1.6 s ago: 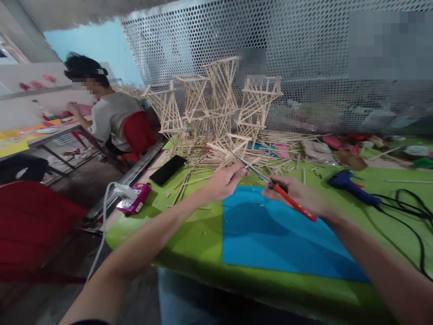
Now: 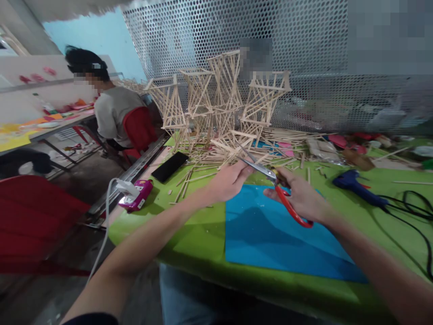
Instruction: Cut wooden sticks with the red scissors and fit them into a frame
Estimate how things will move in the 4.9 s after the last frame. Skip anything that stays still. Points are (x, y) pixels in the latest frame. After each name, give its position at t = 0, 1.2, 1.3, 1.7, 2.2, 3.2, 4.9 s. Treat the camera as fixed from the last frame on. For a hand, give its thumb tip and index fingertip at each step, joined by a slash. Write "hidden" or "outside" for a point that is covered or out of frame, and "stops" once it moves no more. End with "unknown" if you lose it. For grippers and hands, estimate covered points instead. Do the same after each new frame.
red-handled scissors: (276, 182) (277, 192) (276, 190) (280, 190) (281, 191) (280, 191) (281, 197)
thin wooden stick: (246, 167) (247, 173) (247, 170) (251, 170) (252, 172) (248, 171) (258, 178)
left hand: (253, 169)/(252, 176) (256, 173)/(255, 185) (255, 170)/(255, 180) (254, 172)/(254, 181) (255, 175)/(253, 185) (252, 173)/(252, 182) (259, 181)/(263, 185)
right hand: (262, 190)/(273, 183) (267, 197)/(277, 201) (265, 197)/(274, 198) (268, 193)/(278, 202) (269, 201)/(277, 206) (267, 202)/(275, 205) (265, 201)/(276, 209)

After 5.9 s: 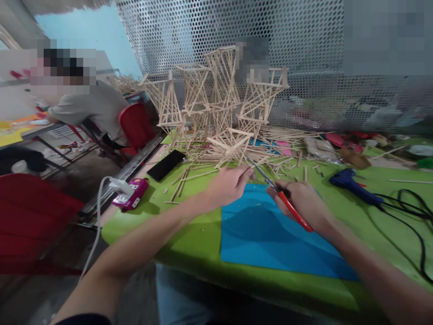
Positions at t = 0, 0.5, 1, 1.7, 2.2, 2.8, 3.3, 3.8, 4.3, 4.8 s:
red-handled scissors: (277, 190) (279, 189) (281, 194) (296, 175) (309, 179) stops
thin wooden stick: (249, 169) (248, 170) (250, 170) (241, 173) (253, 172) (261, 182) (263, 179) (254, 177) (260, 184) (288, 163)
left hand: (252, 171)/(252, 180) (251, 172)/(251, 181) (249, 174)/(250, 181) (239, 158)/(244, 163) (248, 176)/(249, 175) (253, 188)/(257, 182) (254, 183)/(261, 177) (255, 180)/(256, 179) (260, 190)/(257, 190) (225, 156)/(216, 164)
right hand: (269, 191)/(277, 199) (270, 196)/(284, 209) (268, 200)/(280, 215) (282, 179)/(301, 183) unknown

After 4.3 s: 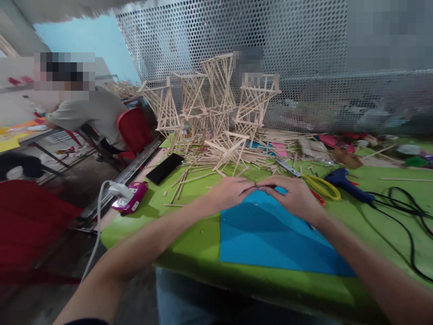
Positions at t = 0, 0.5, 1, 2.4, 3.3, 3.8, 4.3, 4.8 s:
thin wooden stick: (256, 185) (282, 164) (278, 183) (266, 184) (262, 184) stops
small wooden stick frame: (227, 152) (228, 153) (227, 154) (254, 167) stops
left hand: (256, 191)/(254, 191) (222, 158)/(214, 167) (218, 167)/(217, 165) (235, 179)/(233, 176) (246, 194)/(246, 194) (245, 191)/(245, 192) stops
right hand: (263, 187)/(257, 187) (311, 154)/(311, 158) (304, 162)/(304, 165) (275, 168)/(274, 169) (265, 168)/(270, 171) (260, 172)/(265, 173) (258, 174)/(260, 178) (261, 171)/(264, 176)

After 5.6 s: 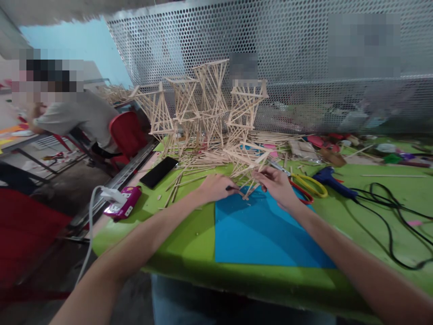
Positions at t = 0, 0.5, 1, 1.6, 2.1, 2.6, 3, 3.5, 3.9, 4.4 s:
red-handled scissors: (296, 181) (296, 181) (296, 181) (296, 181) (289, 176) (284, 165) (264, 186) (263, 184) (284, 168) (302, 163)
thin wooden stick: (253, 183) (257, 180) (260, 177) (245, 177) (238, 172) (233, 167) (232, 169) (228, 166) (244, 171) (254, 180)
small wooden stick frame: (247, 166) (246, 166) (228, 157) (226, 152) stops
left hand: (239, 191)/(239, 190) (238, 192)/(236, 189) (232, 176)/(232, 183) (249, 183)/(254, 187) (239, 172)/(248, 177) (235, 169)/(246, 169) (240, 172)/(239, 182) (236, 168)/(238, 177) (227, 159)/(223, 164) (245, 192)/(244, 189)
right hand: (252, 172)/(254, 176) (267, 167)/(266, 167) (290, 161)/(287, 169) (283, 175)/(286, 175) (293, 186)/(308, 187) (275, 175)/(285, 175) (256, 196)/(265, 186) (255, 194)/(264, 186) (269, 174)/(271, 182) (272, 171)/(276, 179)

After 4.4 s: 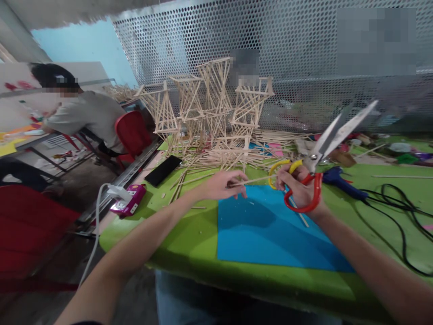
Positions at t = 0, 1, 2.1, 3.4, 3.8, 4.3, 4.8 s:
red-handled scissors: (310, 162) (269, 186) (265, 189) hidden (261, 190) (263, 195) (263, 187)
thin wooden stick: (258, 180) (242, 174) (242, 175) (239, 175) stops
left hand: (250, 191)/(248, 188) (245, 175)/(250, 179) (244, 177)/(248, 185) (240, 179)/(241, 188) (239, 178)/(241, 187) (238, 184)/(241, 186) (242, 181)/(237, 183)
right hand: (278, 170)/(281, 179) (259, 195)/(266, 191) (262, 201)/(279, 211) unknown

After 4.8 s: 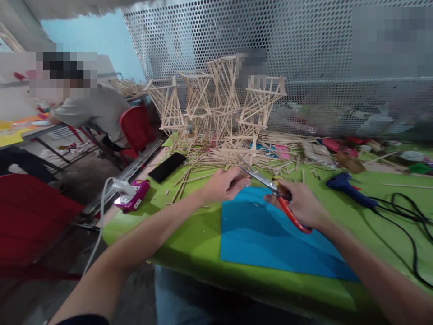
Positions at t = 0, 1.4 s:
left hand: (248, 182)/(243, 183) (249, 182)/(251, 187)
right hand: (262, 197)/(282, 198) (265, 208)/(280, 209)

